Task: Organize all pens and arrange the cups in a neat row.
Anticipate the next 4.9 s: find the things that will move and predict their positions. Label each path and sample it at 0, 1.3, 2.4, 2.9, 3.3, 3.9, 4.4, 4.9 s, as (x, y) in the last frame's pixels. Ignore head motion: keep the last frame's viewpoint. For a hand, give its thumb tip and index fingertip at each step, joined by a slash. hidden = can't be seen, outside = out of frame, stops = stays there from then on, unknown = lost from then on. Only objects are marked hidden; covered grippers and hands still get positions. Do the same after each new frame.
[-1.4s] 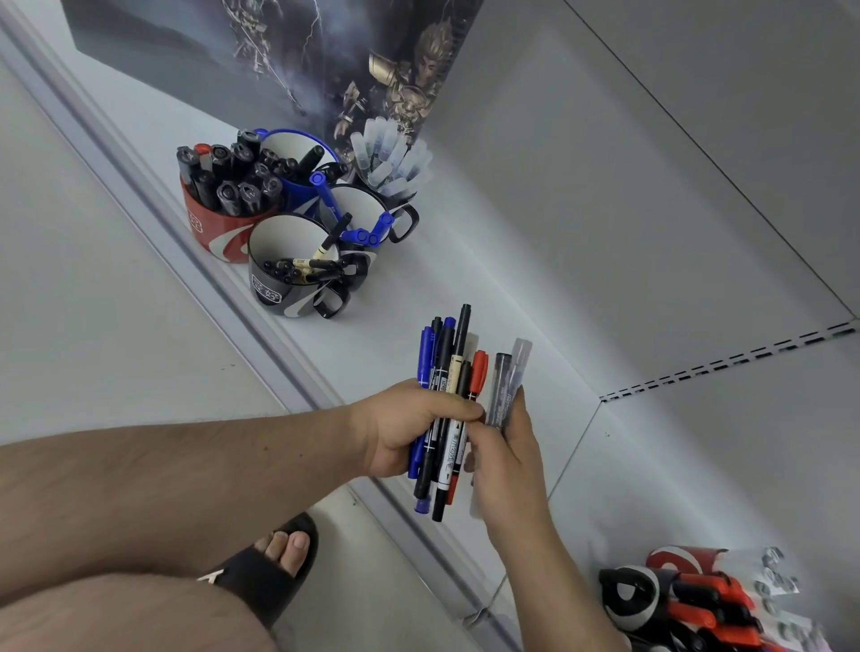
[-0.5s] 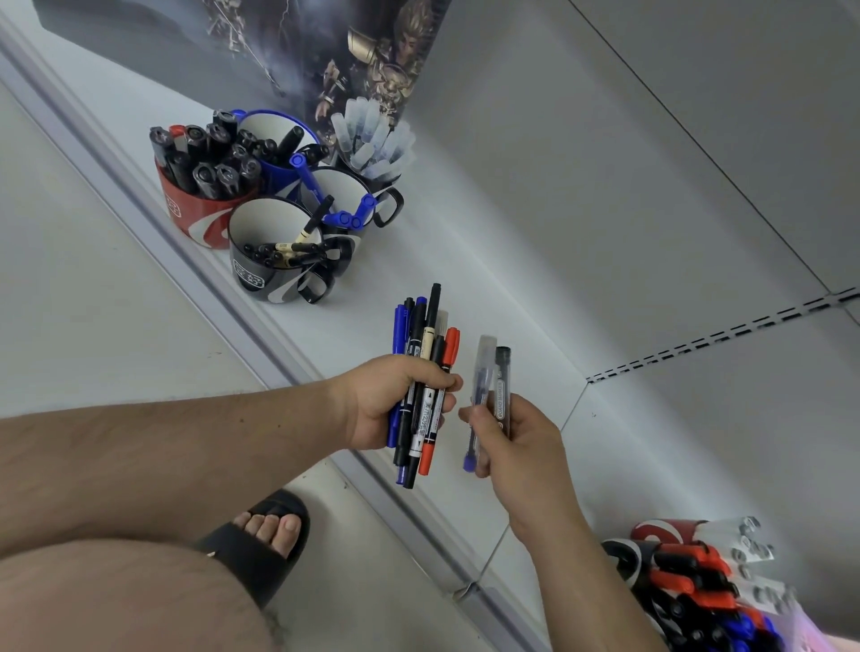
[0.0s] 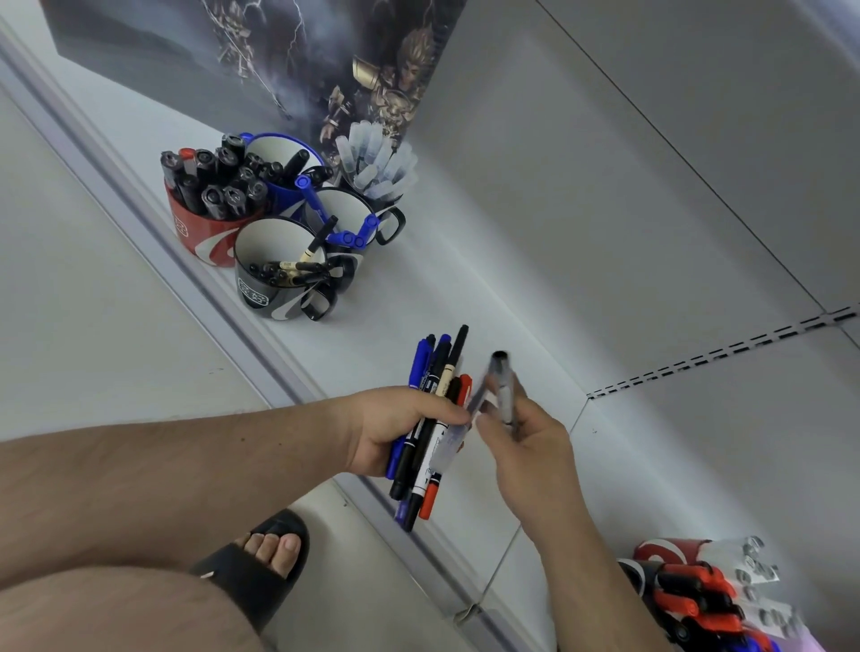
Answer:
bunch of assorted pens and markers: (427, 423) (260, 214) (233, 208) (266, 214) (274, 214) (255, 217) stops
translucent pen with black cap: (505, 393) (409, 170) (371, 168) hidden hidden hidden hidden hidden
translucent pen with blue cap: (460, 428) (294, 179) (263, 169) (288, 169) (372, 148) (383, 133) (360, 137) (378, 142)
red twin-tip marker: (445, 450) (298, 228) (274, 218) (292, 207) (310, 221) (292, 223) stops
blue twin-tip marker: (407, 407) (231, 219) (203, 213) (240, 224) (245, 222) (227, 221) (219, 210) (220, 209)
black pen with cream barrel: (441, 390) (251, 181) (220, 169) (255, 181) (260, 183) (245, 187) (241, 183) (243, 180)
white marker with black caps: (431, 454) (294, 249) (272, 238) (309, 246) (312, 245) (291, 254) (281, 255) (280, 254)
left hand: (469, 424)/(465, 433) (307, 194)/(315, 195) (275, 185)/(275, 184) (306, 193)/(315, 195) (313, 195)/(314, 192) (298, 210)/(302, 188) (302, 214)/(304, 188) (291, 214)/(309, 193)
right hand: (483, 411)/(488, 365) (463, 144)/(486, 134) (371, 183)/(362, 191) (295, 227)/(305, 196) (419, 187)/(424, 176) (417, 113)/(413, 100) (379, 133)/(371, 101) (400, 132)/(397, 104)

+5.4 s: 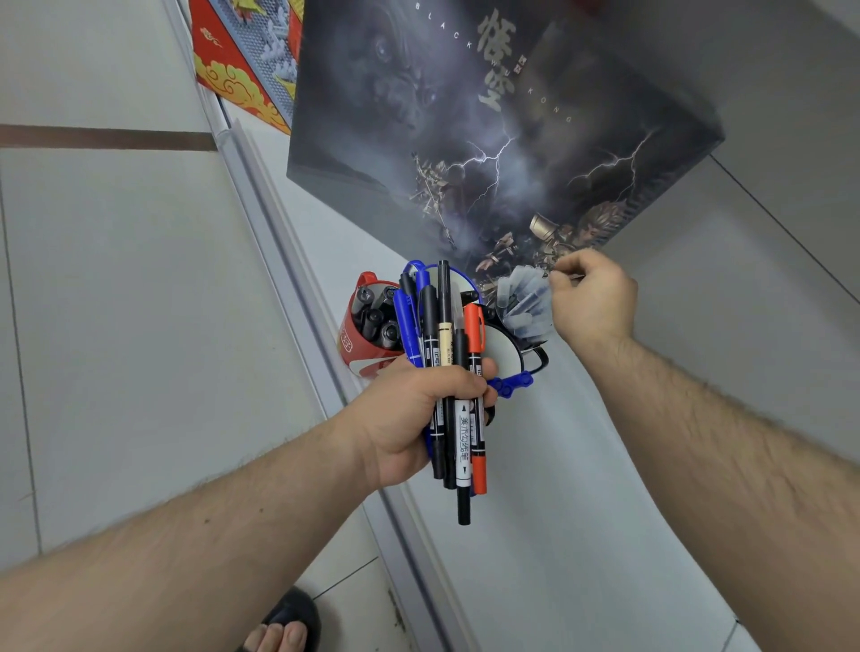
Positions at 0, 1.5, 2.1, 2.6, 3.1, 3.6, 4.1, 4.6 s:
bunch of assorted pens and markers: (445, 383) (439, 384) (483, 422) (456, 395) (451, 394) (451, 393) (510, 488) outside
translucent pen with dark tip: hidden (454, 307) (547, 330) (600, 319) (539, 304) hidden hidden hidden
red twin-tip marker: (477, 398) (470, 401) (509, 448) (483, 412) (478, 407) (477, 409) (528, 530) outside
blue twin-tip marker: (418, 370) (412, 369) (460, 392) (427, 378) (422, 378) (423, 377) (489, 443) outside
black pen with cream barrel: (446, 347) (440, 347) (493, 384) (457, 363) (452, 359) (452, 360) (532, 449) outside
white marker with black caps: (462, 430) (453, 434) (482, 479) (468, 440) (463, 438) (461, 441) (504, 554) outside
left hand: (488, 397)/(502, 368) (480, 397)/(496, 372) (521, 444)/(540, 421) (494, 396)/(507, 385) (497, 399)/(504, 381) (494, 397)/(503, 383) (556, 524)/(574, 500) outside
right hand: (561, 274)/(551, 269) (527, 290)/(516, 274) (558, 301)/(551, 272) (658, 300)/(671, 282) (566, 294)/(564, 272) (519, 323)/(520, 305) (557, 416)/(546, 410) outside

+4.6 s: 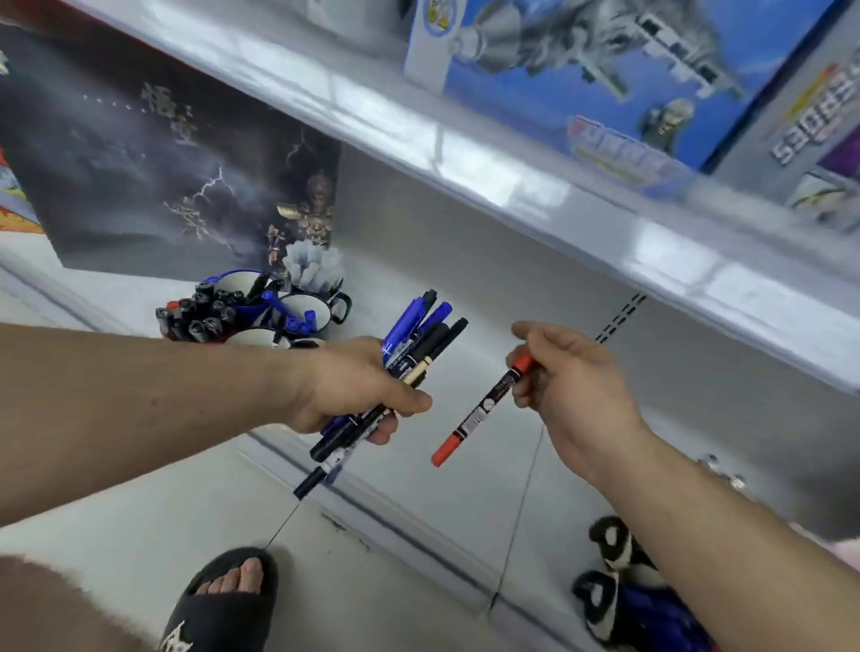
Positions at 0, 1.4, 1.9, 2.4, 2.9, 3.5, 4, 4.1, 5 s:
bunch of assorted pens and markers: (383, 384) (627, 562) (601, 565) (588, 565) (596, 567) (660, 607) (558, 562) (519, 544) (237, 423)
red twin-tip marker: (484, 407) outside outside (798, 609) hidden hidden hidden hidden hidden
blue twin-tip marker: (380, 356) outside (718, 601) hidden hidden hidden hidden hidden hidden
black pen with cream barrel: (414, 375) (651, 548) (623, 548) (607, 543) (615, 539) (687, 585) (713, 534) (672, 504) (373, 344)
white marker with black caps: (347, 450) (616, 624) (594, 634) (586, 635) (600, 638) outside (568, 627) (533, 597) (268, 440)
left hand: (425, 407)/(411, 391) (669, 572)/(651, 552) (646, 576)/(623, 551) (632, 569)/(611, 551) (642, 577)/(635, 550) (723, 650)/(710, 608) (608, 550)/(611, 550) (563, 520)/(563, 523) (255, 384)/(265, 389)
right hand: (527, 340)/(508, 333) outside (744, 575)/(735, 577) outside (672, 578)/(666, 565) (767, 532)/(756, 522) (795, 531)/(811, 511) (754, 514)/(771, 497) (430, 341)/(431, 337)

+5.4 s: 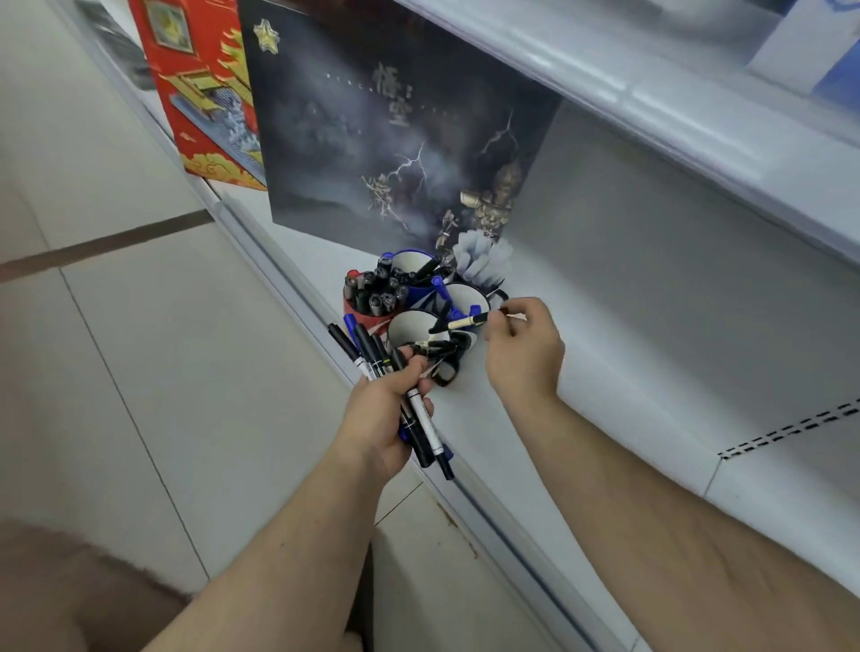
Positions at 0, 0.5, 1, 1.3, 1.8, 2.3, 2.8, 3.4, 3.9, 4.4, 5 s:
bunch of assorted pens and markers: (394, 393) (419, 399) (595, 529) (727, 651) outside outside outside outside outside outside (617, 452)
black pen with cream barrel: (468, 321) (443, 342) hidden hidden hidden hidden hidden hidden hidden hidden hidden
white marker with black caps: (423, 417) (443, 434) (590, 604) outside outside outside outside hidden hidden hidden hidden
translucent pen with blue cap: hidden hidden (600, 621) outside outside outside outside outside outside outside (775, 480)
blue twin-tip marker: hidden hidden (609, 474) (744, 609) outside outside outside outside outside outside (600, 426)
left hand: (425, 366)/(418, 351) (455, 386)/(455, 359) (657, 560)/(684, 540) outside outside outside outside outside outside (846, 643)/outside (647, 450)/(675, 449)
right hand: (498, 313)/(497, 313) (453, 325)/(453, 319) (619, 484)/(633, 503) (833, 619)/(838, 646) outside outside outside outside outside outside (844, 534)/outside

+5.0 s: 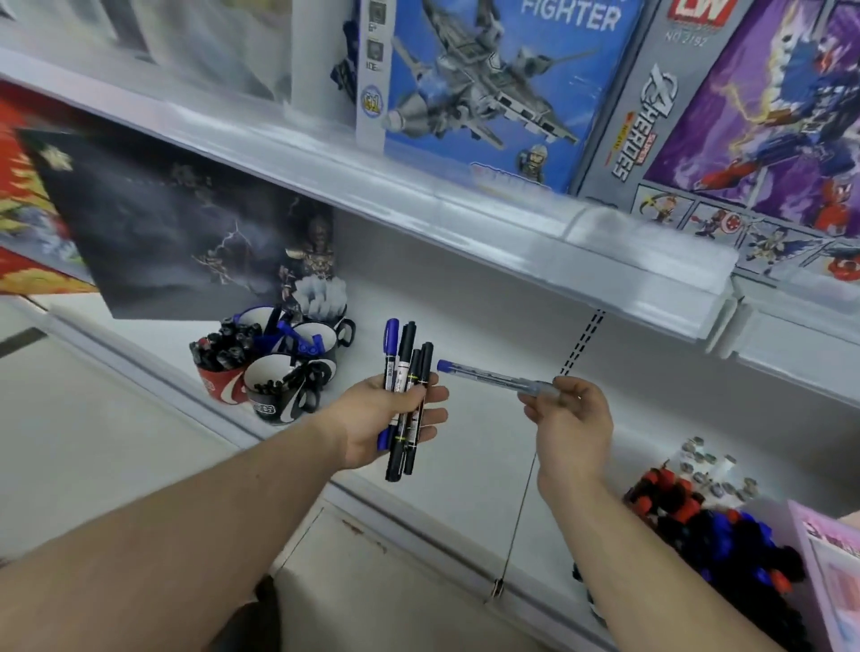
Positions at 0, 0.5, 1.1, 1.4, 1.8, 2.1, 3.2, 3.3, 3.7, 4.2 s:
bunch of assorted pens and markers: (404, 398) (313, 354) (252, 331) (246, 331) (260, 334) (291, 340) (507, 469) (523, 513) (571, 567) (581, 541)
translucent pen with blue cap: (500, 379) (418, 333) (324, 269) (310, 289) hidden hidden hidden hidden hidden hidden
black twin-tip marker: (418, 407) (325, 365) (271, 334) (265, 331) (277, 334) (303, 345) (638, 497) (709, 534) (740, 561) hidden
blue twin-tip marker: (388, 384) (298, 339) (234, 325) (229, 327) (242, 330) (273, 334) (493, 454) (511, 497) (559, 548) (590, 510)
black marker with yellow rings: (404, 414) (310, 369) (262, 341) (257, 340) (269, 343) (295, 356) (513, 493) (534, 536) (580, 596) (597, 593)
white marker with black caps: (400, 382) (312, 337) (245, 319) (240, 320) (253, 322) (286, 327) (507, 453) (524, 496) (573, 547) hidden
left hand: (422, 389)/(440, 382) (335, 349)/(348, 346) (270, 317)/(278, 310) (263, 316)/(269, 306) (275, 316)/(285, 308) (308, 328)/(320, 320) (529, 453)/(562, 456) (548, 496)/(578, 497) (601, 559)/(629, 559) (564, 531)/(559, 520)
right hand: (544, 397)/(554, 384) (453, 337)/(455, 321) (344, 251)/(339, 241) (313, 278)/(310, 270) (293, 298)/(301, 278) (276, 292)/(291, 311) (704, 447)/(690, 427) (780, 501)/(771, 480) (798, 556)/(789, 530) (608, 486)/(617, 469)

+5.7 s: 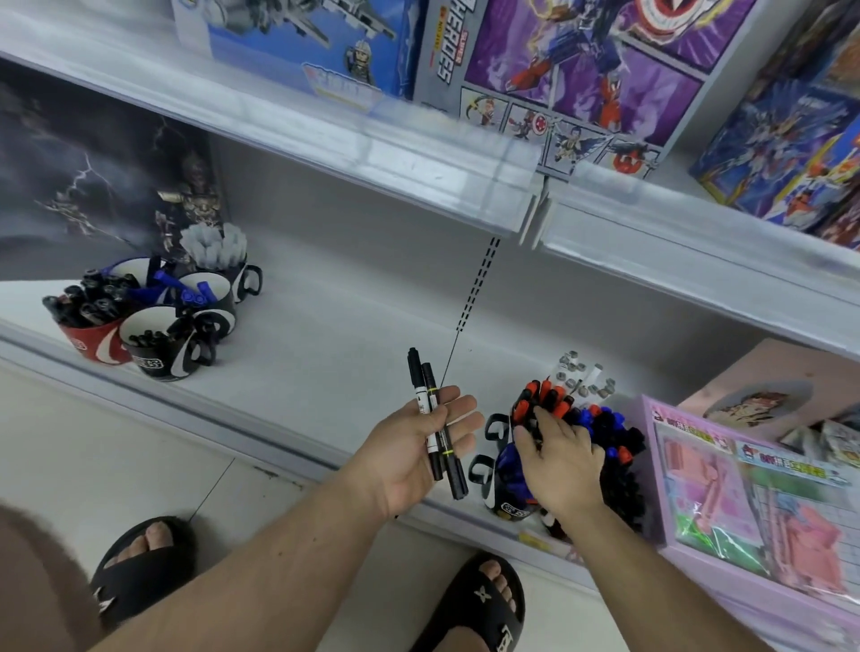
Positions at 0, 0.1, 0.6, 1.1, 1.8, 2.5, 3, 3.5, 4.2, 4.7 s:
black marker with yellow rings: (443, 430) (443, 420) (495, 405) hidden hidden hidden hidden hidden hidden hidden
white marker with black caps: (425, 410) (423, 402) (432, 360) (522, 462) (644, 484) (640, 468) (666, 484) (639, 478) (637, 468) (624, 463)
left hand: (446, 409)/(461, 393) (445, 400)/(459, 384) (431, 368)/(437, 343) (515, 474)/(529, 453) (538, 488)/(549, 448) (538, 493)/(548, 465) (523, 484)/(533, 460) (518, 488)/(529, 464) stops
right hand: (523, 424)/(537, 409) (518, 420)/(509, 433) (551, 416)/(532, 417) (556, 439)/(552, 420) (680, 465)/(666, 467) (681, 450)/(658, 450) (709, 473)/(693, 467) (670, 468)/(653, 464) (678, 446)/(662, 452) (652, 437)/(641, 446)

